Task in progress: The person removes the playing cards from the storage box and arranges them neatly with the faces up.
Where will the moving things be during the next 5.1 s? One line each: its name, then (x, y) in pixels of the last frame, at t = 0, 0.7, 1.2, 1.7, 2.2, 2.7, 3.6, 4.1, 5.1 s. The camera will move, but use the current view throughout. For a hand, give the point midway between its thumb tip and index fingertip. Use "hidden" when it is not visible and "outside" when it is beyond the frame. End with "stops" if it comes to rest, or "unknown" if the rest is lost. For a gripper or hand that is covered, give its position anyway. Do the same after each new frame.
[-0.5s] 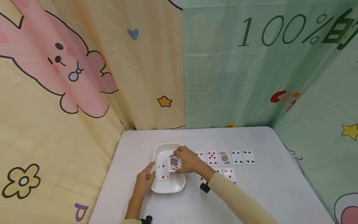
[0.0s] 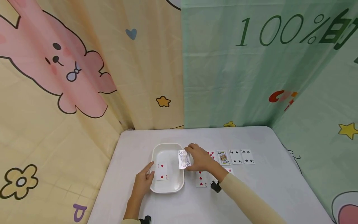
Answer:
black king playing card: (184, 159) (209, 160) (230, 164) (242, 173) stops
right hand: (184, 160) (208, 161) (229, 166) (241, 174) (241, 177) (240, 174) (210, 157) (187, 155) (164, 164)

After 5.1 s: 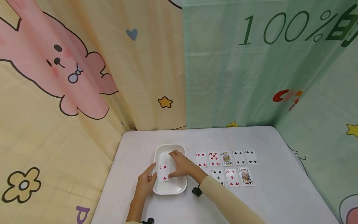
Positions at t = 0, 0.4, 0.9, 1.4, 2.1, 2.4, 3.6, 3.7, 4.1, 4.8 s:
two of hearts playing card: (164, 173) (164, 173) (165, 173) (164, 173) (171, 168) (175, 166) (207, 161) (209, 161) (223, 162) (244, 167)
right hand: (166, 165) (164, 171) (165, 175) (164, 174) (170, 169) (174, 166) (206, 162) (209, 162) (223, 164) (246, 169)

